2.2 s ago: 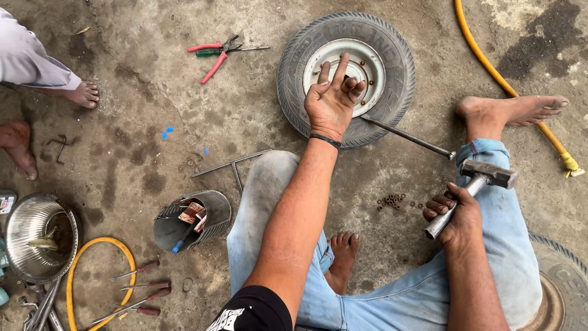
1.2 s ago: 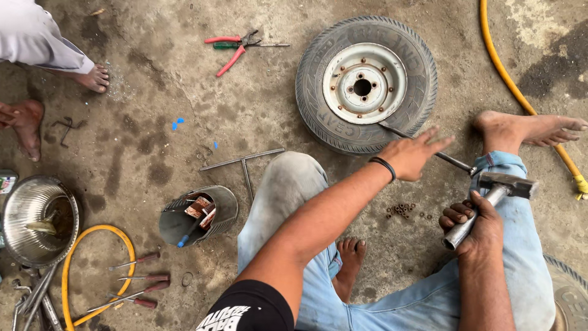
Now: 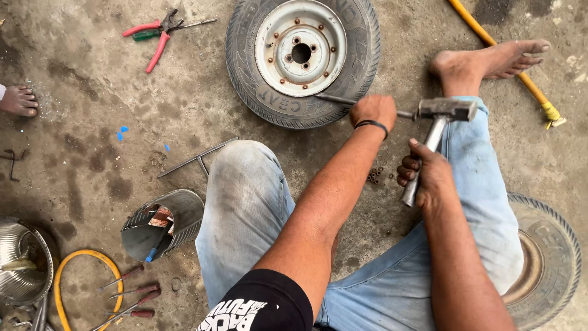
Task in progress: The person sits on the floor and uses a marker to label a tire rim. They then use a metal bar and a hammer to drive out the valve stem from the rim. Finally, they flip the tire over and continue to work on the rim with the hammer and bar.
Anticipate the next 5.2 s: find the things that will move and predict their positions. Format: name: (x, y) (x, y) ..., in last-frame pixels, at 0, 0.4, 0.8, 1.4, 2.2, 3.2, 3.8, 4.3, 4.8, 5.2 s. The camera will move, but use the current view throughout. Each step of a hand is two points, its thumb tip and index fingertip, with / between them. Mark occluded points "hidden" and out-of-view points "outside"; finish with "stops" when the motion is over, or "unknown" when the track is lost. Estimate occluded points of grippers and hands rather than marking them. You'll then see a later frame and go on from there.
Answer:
steel-handled sledge hammer: (435, 133) (535, 167) (497, 151) (503, 162) (567, 200) (415, 164) (433, 164) (423, 168) (456, 160) (481, 157)
metal chisel bar: (366, 106) (373, 99) (351, 108) (383, 123) (419, 78) (367, 108) (354, 119) (358, 120) (384, 123) (419, 53)
tire with white and beige rim: (301, 52) (301, 52) (301, 52) (337, 64) (342, 46) (340, 43) (340, 43) (345, 47) (345, 61) (342, 30)
left hand: (390, 103)/(390, 110) (382, 115)/(380, 120) (373, 117)/(374, 120) (344, 127)/(345, 88) (392, 89)/(393, 53) (388, 123)/(390, 124) (374, 130)/(380, 128) (337, 116)/(361, 90) (360, 130)/(343, 83) (397, 85)/(398, 39)
right hand: (423, 143)/(426, 156) (505, 148)/(492, 160) (471, 148)/(463, 167) (479, 156)/(479, 180) (529, 185)/(510, 201) (415, 154)/(417, 166) (418, 154)/(421, 167) (405, 159)/(410, 170) (435, 150)/(439, 164) (461, 146)/(463, 162)

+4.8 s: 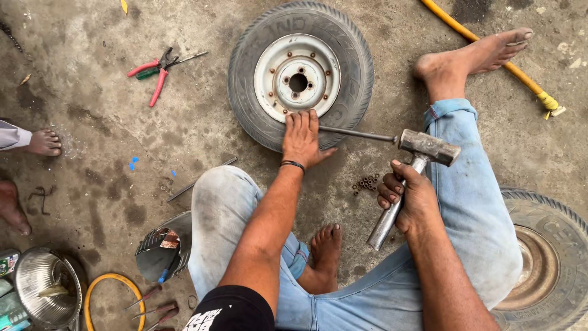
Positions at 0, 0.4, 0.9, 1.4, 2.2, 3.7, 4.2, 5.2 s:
steel-handled sledge hammer: (416, 169) (438, 165) (533, 178) (472, 156) (381, 165) (415, 187) (504, 180) (402, 151)
metal chisel bar: (352, 132) (374, 57) (369, 114) (361, 109) (332, 114) (393, 79) (368, 125) (347, 110)
tire with white and beige rim: (299, 80) (290, 50) (302, 54) (302, 54) (302, 54) (319, 56) (317, 46) (317, 46)
left hand: (330, 142)/(305, 98) (360, 90)/(351, 46) (393, 125)/(388, 127) (388, 122)/(386, 120) (361, 131)/(367, 131) (386, 102)/(346, 67) (401, 139)/(390, 135) (383, 119)/(385, 122)
right hand: (395, 161)/(401, 175) (417, 156)/(421, 171) (520, 159)/(508, 172) (475, 136)/(467, 152) (377, 160)/(381, 168) (397, 173)/(399, 185) (487, 163)/(479, 177) (398, 146)/(401, 151)

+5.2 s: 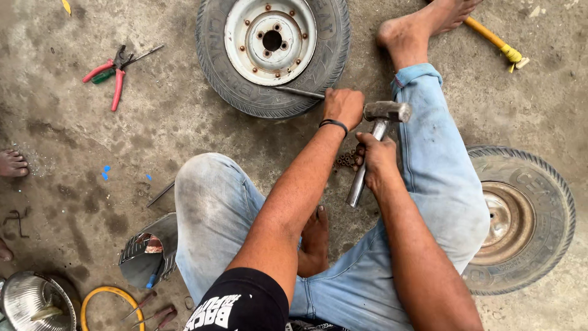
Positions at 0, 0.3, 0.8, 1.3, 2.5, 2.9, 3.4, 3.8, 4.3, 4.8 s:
steel-handled sledge hammer: (378, 134) (487, 139) (412, 142) (380, 142) (445, 126) (498, 124) (467, 130) (407, 134) (381, 148) (382, 155)
metal chisel bar: (322, 97) (325, 100) (308, 102) (302, 111) (342, 86) (334, 89) (320, 95) (298, 105) (305, 117) (319, 113)
tire with white and beige rim: (272, 40) (272, 40) (272, 40) (273, 37) (262, 38) (262, 38) (262, 38) (262, 38) (267, 48) (246, 74)
left hand: (359, 102)/(361, 105) (349, 113)/(354, 114) (331, 119)/(339, 119) (284, 127)/(279, 75) (367, 82)/(364, 82) (358, 98)/(353, 91) (344, 113)/(341, 108) (328, 122)/(328, 117) (283, 120)/(279, 76) (308, 117)/(275, 76)
right hand: (373, 129)/(377, 134) (459, 123)/(450, 130) (386, 132)/(385, 142) (369, 133)/(372, 144) (420, 108)/(421, 121) (461, 110)/(453, 123) (444, 112)/(434, 127) (389, 124)/(387, 139) (367, 137)/(368, 152) (373, 141)/(373, 157)

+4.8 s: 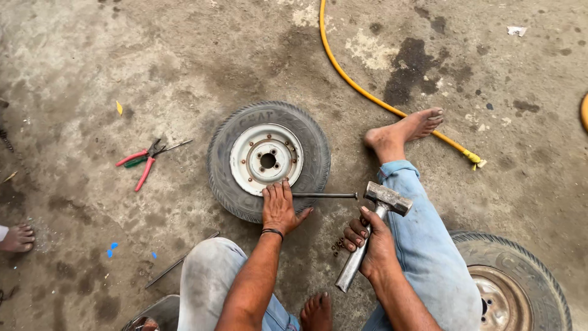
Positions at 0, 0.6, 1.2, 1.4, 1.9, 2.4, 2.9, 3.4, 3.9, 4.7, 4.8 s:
steel-handled sledge hammer: (375, 219) (449, 216) (425, 209) (343, 226) (379, 206) (353, 212) (335, 230) (316, 226) (314, 228) (328, 277) (328, 277)
metal chisel bar: (317, 195) (312, 174) (310, 180) (283, 183) (291, 183) (306, 169) (280, 182) (275, 181) (270, 185) (310, 194) (329, 182)
tire with white and beige rim: (267, 161) (300, 135) (300, 135) (300, 135) (300, 135) (300, 135) (300, 135) (300, 135) (300, 135) (300, 135) (292, 148)
left hand: (309, 198)/(281, 167) (344, 178)/(332, 164) (335, 184)/(322, 187) (322, 191)/(323, 189) (325, 212)/(313, 206) (318, 176)/(309, 176) (305, 189)/(297, 188) (295, 185)/(287, 184) (287, 200)/(282, 195) (307, 187)/(297, 167) (307, 207)/(299, 166)
right hand: (366, 207)/(368, 221) (430, 199)/(426, 212) (398, 191)/(392, 203) (330, 212)/(337, 218) (364, 193)/(369, 205) (332, 207)/(338, 211) (316, 219)/(325, 234) (297, 236)/(305, 229) (311, 238)/(312, 237) (308, 213)/(310, 220) (319, 206)/(321, 219)

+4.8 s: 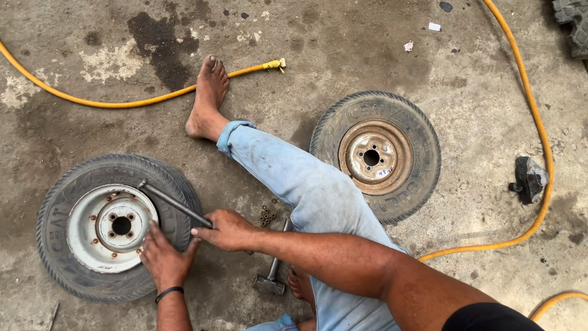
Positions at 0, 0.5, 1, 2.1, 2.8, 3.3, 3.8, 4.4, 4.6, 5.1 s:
steel-handled sledge hammer: (277, 262) (277, 262) (277, 262) (277, 262) (268, 233) (252, 222) (228, 197) (238, 192) (286, 140) (227, 215)
metal chisel bar: (187, 211) (226, 186) (176, 219) (193, 224) (167, 220) (158, 214) (175, 204) (183, 214) (184, 204) (185, 217)
tire with white and beige rim: (118, 227) (136, 226) (94, 262) (94, 257) stops
left hand: (196, 243)/(151, 224) (196, 244)/(148, 215) (2, 303)/(20, 283) (171, 236)/(151, 246) (188, 199)/(190, 214) (162, 184)/(170, 201) (187, 186)/(192, 195) (199, 182)/(198, 189) (200, 186)/(199, 190) (199, 184)/(192, 188)
right hand: (195, 238)/(211, 241) (214, 195)/(227, 207) (174, 237)/(172, 244) (202, 243)/(199, 232) (253, 247)/(244, 236) (227, 228)/(236, 223) (210, 220)/(222, 221) (222, 206)/(231, 207) (260, 158)/(272, 166) (211, 218)/(222, 219)

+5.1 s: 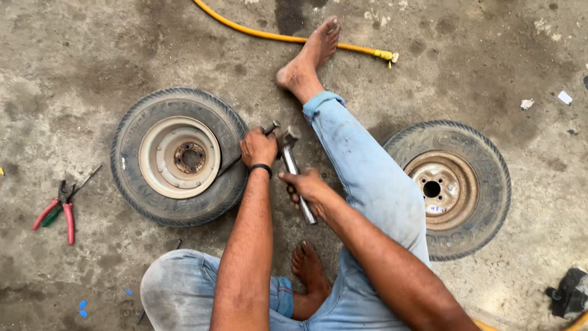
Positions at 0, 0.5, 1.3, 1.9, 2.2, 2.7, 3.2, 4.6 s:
steel-handled sledge hammer: (293, 167) (298, 147) (309, 144) (292, 179) (304, 153) (351, 88) (333, 62) (307, 178)
metal chisel bar: (248, 150) (244, 156) (232, 163) (226, 199) (248, 136) (224, 82) (223, 78) (224, 166)
left hand: (274, 126)/(265, 127) (280, 137)/(272, 136) (260, 167)/(262, 163) (250, 207)/(247, 205) (274, 143)/(266, 149) (236, 62)/(236, 81) (237, 64)/(233, 77) (249, 153)/(240, 166)
right hand: (281, 163)/(289, 168) (291, 151)/(299, 155) (299, 151)/(303, 160) (285, 186)/(294, 193) (296, 162)/(306, 169) (298, 80)/(311, 88) (300, 61)/(311, 69) (284, 188)/(295, 194)

